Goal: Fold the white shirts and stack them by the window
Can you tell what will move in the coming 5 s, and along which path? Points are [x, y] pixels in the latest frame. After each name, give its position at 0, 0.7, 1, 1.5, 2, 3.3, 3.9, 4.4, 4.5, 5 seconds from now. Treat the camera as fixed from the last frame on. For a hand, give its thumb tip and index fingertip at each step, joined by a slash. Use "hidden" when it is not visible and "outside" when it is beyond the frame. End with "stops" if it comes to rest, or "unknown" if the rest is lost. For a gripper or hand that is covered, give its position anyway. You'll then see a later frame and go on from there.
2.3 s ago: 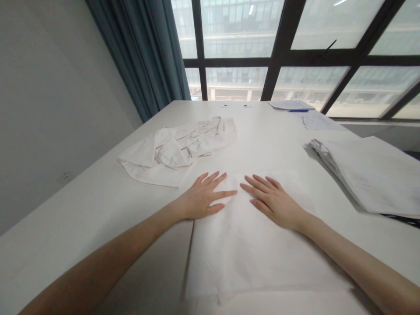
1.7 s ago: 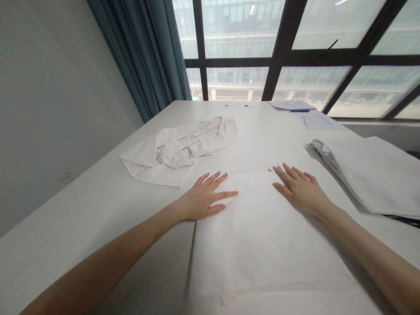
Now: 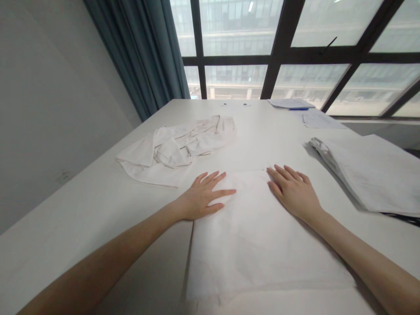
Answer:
folded white shirt: [255, 222] [255, 222] [255, 221] [244, 201] [243, 201] [244, 200] [244, 186] [244, 187] stops
right hand: [271, 182]/[269, 170] [272, 182]/[264, 172] [264, 190]/[254, 180] [251, 180]/[247, 167] [251, 179]/[246, 166] [256, 255]/[239, 214] [264, 218]/[252, 212] [273, 216]/[259, 212] [269, 220]/[257, 216] [272, 217]/[256, 218]

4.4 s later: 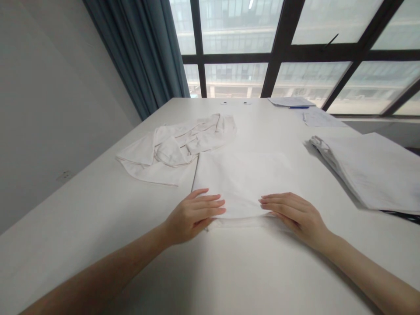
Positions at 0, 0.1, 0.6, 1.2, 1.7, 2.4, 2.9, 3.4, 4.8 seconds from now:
left hand: [213, 216]/[227, 213] [214, 219]/[228, 217] [216, 225]/[230, 228] [212, 218]/[227, 213] [200, 220]/[229, 222] [206, 224]/[228, 236] [212, 211]/[224, 201] [218, 223]/[232, 217] [217, 229]/[234, 221]
right hand: [273, 214]/[260, 210] [269, 218]/[257, 214] [272, 215]/[256, 216] [273, 220]/[265, 220] [270, 219]/[269, 229] [281, 220]/[279, 232] [276, 210]/[279, 221] [269, 211]/[257, 193] [268, 212]/[256, 193]

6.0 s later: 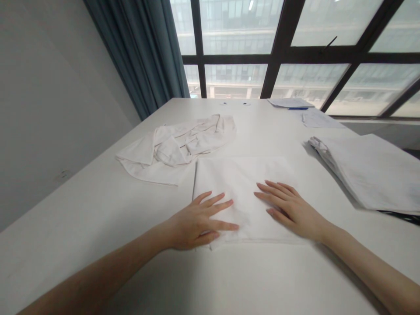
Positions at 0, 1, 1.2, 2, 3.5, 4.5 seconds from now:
left hand: [215, 233]/[237, 230] [216, 233]/[236, 225] [216, 232]/[236, 224] [236, 184]/[235, 167] [214, 171]/[212, 158] [202, 159]/[208, 146]
right hand: [268, 210]/[255, 195] [268, 211]/[255, 196] [268, 210]/[255, 195] [251, 172]/[245, 163] [270, 169]/[270, 158] [283, 158]/[283, 152]

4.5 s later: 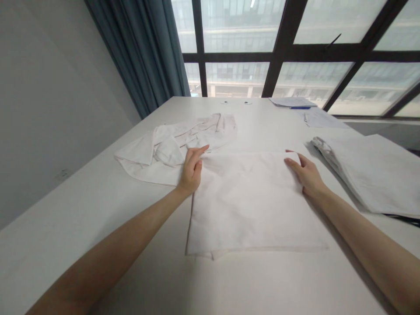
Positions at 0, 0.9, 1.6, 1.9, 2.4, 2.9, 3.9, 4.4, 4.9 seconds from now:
folded white shirt: [251, 199] [252, 199] [252, 199] [251, 198] [251, 200] [251, 201] [253, 204] [255, 210] [257, 217]
left hand: [203, 159]/[208, 146] [201, 159]/[206, 150] [202, 159]/[206, 150] [201, 161]/[204, 154] [199, 150]/[206, 146] [205, 154]/[207, 150] [207, 156]/[210, 157] [215, 164]/[215, 161] [225, 184]/[230, 183]
right hand: [286, 159]/[286, 152] [288, 159]/[287, 155] [288, 159]/[289, 157] [288, 159]/[289, 156] [288, 159]/[288, 155] [288, 160]/[289, 156] [290, 158]/[291, 158] [290, 158]/[287, 157] [257, 177]/[253, 169]

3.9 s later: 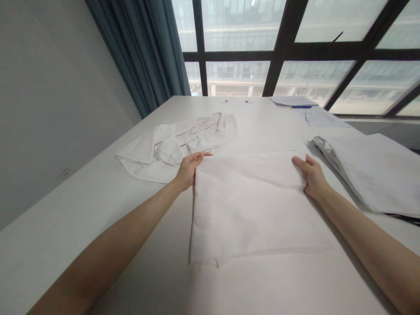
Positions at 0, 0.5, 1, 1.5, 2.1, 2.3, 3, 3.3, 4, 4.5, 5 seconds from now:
folded white shirt: [254, 204] [256, 209] [258, 217] [260, 224] [256, 219] [257, 218] [257, 217] [258, 215] [255, 208] stops
left hand: [207, 155]/[210, 156] [215, 164]/[216, 160] [225, 184]/[231, 182] [240, 186]/[233, 180] [229, 175]/[217, 175] [227, 174]/[214, 175] [223, 170]/[209, 174] [211, 159]/[207, 171] [205, 154]/[208, 162] [208, 155]/[210, 157] [207, 157]/[212, 157]
right hand: [291, 158]/[292, 157] [291, 158]/[288, 157] [257, 176]/[254, 168] [262, 180]/[258, 182] [270, 167]/[278, 167] [271, 169]/[282, 169] [276, 168]/[279, 166] [278, 167]/[280, 165] [283, 164]/[284, 164] [284, 163]/[286, 165] [293, 157]/[290, 160]

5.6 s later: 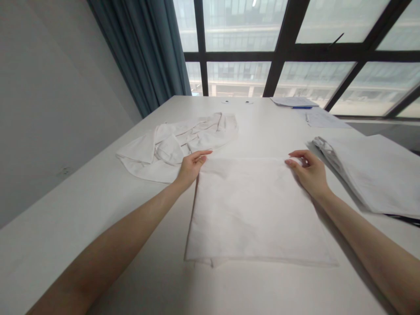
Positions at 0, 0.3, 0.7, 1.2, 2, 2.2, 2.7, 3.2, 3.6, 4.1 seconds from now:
folded white shirt: [253, 207] [253, 206] [253, 207] [252, 206] [245, 192] [246, 193] [246, 195] [244, 195] [245, 195] [251, 206]
left hand: [207, 157]/[211, 153] [207, 160]/[213, 156] [224, 182]/[229, 165] [233, 196]/[233, 171] unknown
right hand: [287, 160]/[289, 158] [285, 163]/[283, 159] [264, 179]/[260, 166] [264, 179]/[260, 166] [250, 216]/[237, 193] [254, 232]/[237, 213] [256, 234]/[242, 214] [262, 224]/[250, 201] [278, 203]/[269, 189] [295, 183]/[282, 180]

